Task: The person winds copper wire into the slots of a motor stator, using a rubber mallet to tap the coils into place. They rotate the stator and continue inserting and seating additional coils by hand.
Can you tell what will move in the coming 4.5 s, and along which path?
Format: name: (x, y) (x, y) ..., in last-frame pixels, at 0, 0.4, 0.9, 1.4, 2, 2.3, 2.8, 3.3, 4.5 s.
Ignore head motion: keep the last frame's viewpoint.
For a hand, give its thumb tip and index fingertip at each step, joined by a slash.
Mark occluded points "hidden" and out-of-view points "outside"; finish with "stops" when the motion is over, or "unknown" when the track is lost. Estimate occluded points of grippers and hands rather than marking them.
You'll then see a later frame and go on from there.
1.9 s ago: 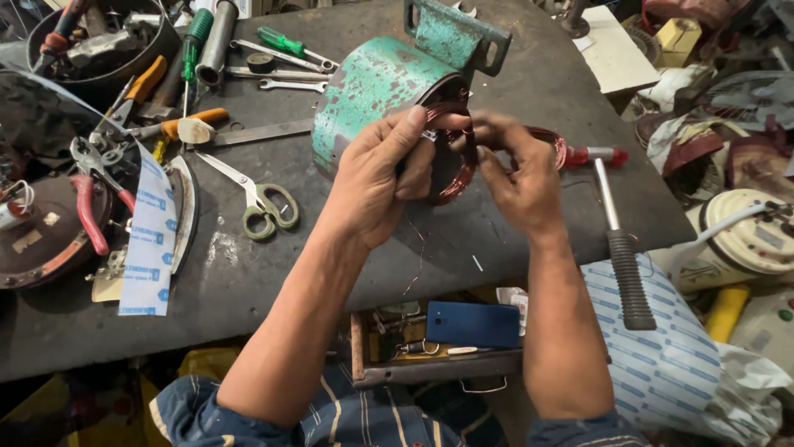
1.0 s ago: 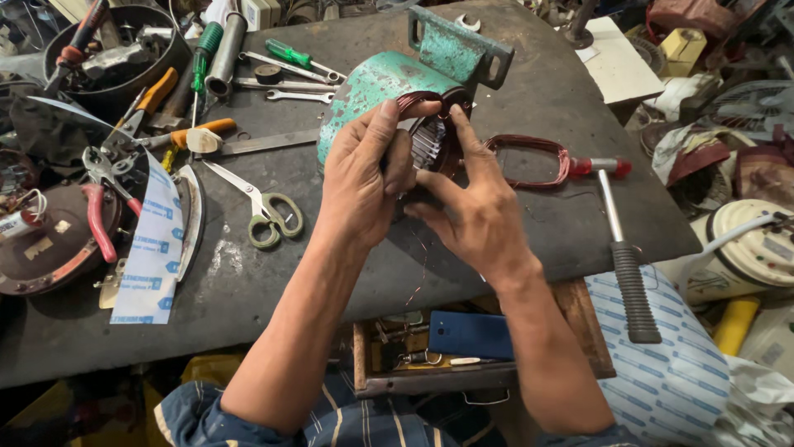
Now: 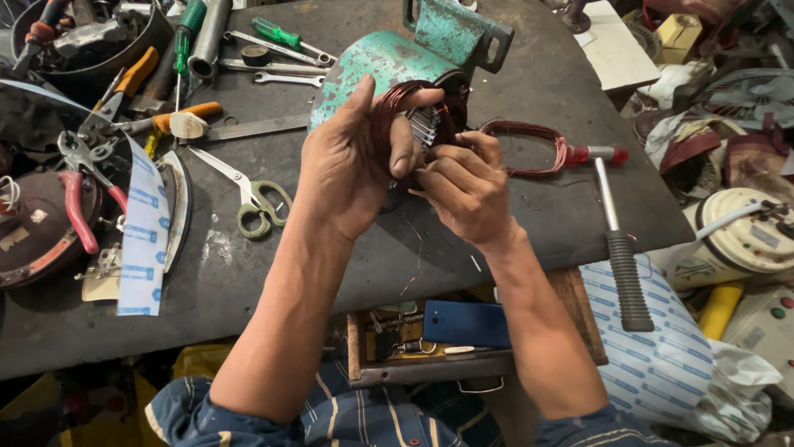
green motor stator housing: (385, 84) (385, 84) (385, 84) (385, 84) (385, 84) (385, 84) (385, 84) (385, 84) (380, 122)
copper wire coil: (403, 118) (417, 115) (418, 115) (422, 122) hidden hidden hidden hidden (404, 159)
left hand: (363, 75)/(435, 94) (375, 88)/(431, 97) (372, 91)/(428, 99) (378, 101)/(427, 104) (473, 96)/(456, 59) (480, 90)/(464, 62) (470, 68)/(462, 46) (453, 47)/(453, 40) (339, 129)/(351, 121)
right hand: (408, 179)/(420, 176) (398, 194)/(419, 177) (396, 195)/(421, 163) (413, 196)/(414, 175) (437, 169)/(439, 147) (449, 173)/(451, 149) (442, 170)/(447, 146) (433, 171)/(441, 142) (404, 190)/(415, 180)

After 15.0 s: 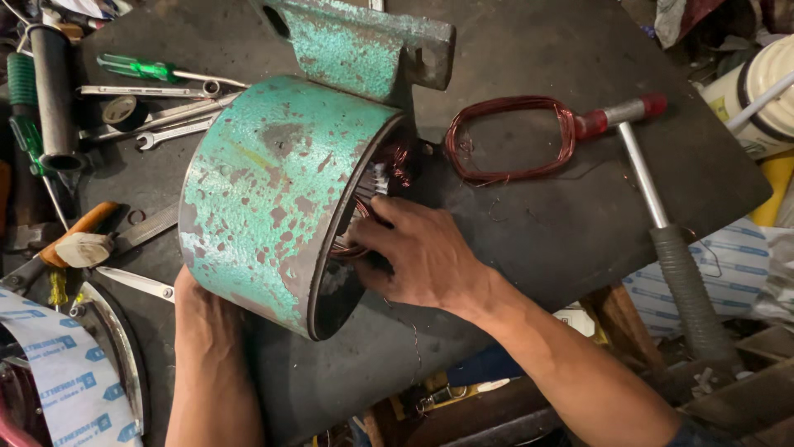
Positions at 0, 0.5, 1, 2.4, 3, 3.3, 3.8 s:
green motor stator housing: (298, 199) (295, 201) (297, 202) (387, 159) (408, 139) (404, 144) (361, 190)
right hand: (363, 268)/(356, 240) (362, 270)/(349, 239) (368, 276)/(360, 246) (415, 242)/(403, 219) (401, 201)/(389, 177) (422, 216)/(412, 193) (393, 260)/(376, 231)

